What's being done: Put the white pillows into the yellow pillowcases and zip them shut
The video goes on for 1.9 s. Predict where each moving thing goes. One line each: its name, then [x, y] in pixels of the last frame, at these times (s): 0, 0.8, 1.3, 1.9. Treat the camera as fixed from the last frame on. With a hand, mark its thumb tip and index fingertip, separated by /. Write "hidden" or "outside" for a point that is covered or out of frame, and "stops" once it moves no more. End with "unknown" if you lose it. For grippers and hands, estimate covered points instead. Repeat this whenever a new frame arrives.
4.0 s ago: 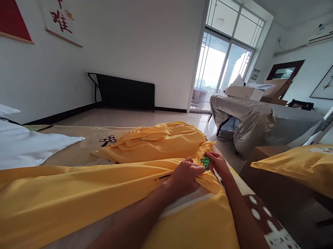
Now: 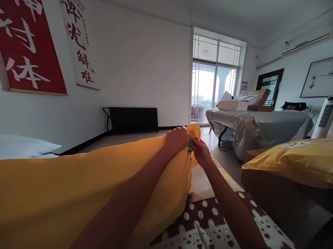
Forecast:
yellow pillowcase with strawberry print: [99, 187] [133, 174] [136, 170] [134, 170]
left hand: [189, 135]/[184, 135] [184, 113]/[172, 112] [180, 110]/[168, 108] [180, 108]/[166, 107]
right hand: [192, 141]/[191, 143] [187, 181]/[189, 186] [190, 186]/[187, 184] [189, 192]/[186, 186]

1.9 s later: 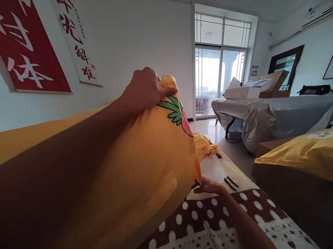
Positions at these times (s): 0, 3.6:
yellow pillowcase with strawberry print: [125, 173] [87, 192]
left hand: [178, 92]/[158, 91] [134, 204]/[142, 183]
right hand: [195, 191]/[192, 185] [180, 194]/[179, 195]

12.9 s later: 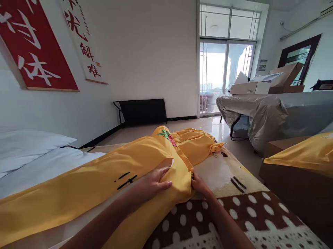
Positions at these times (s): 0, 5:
yellow pillowcase with strawberry print: [112, 183] [110, 171]
white pillow: [78, 221] [114, 153]
right hand: [188, 176]/[188, 173] [166, 123]/[180, 113]

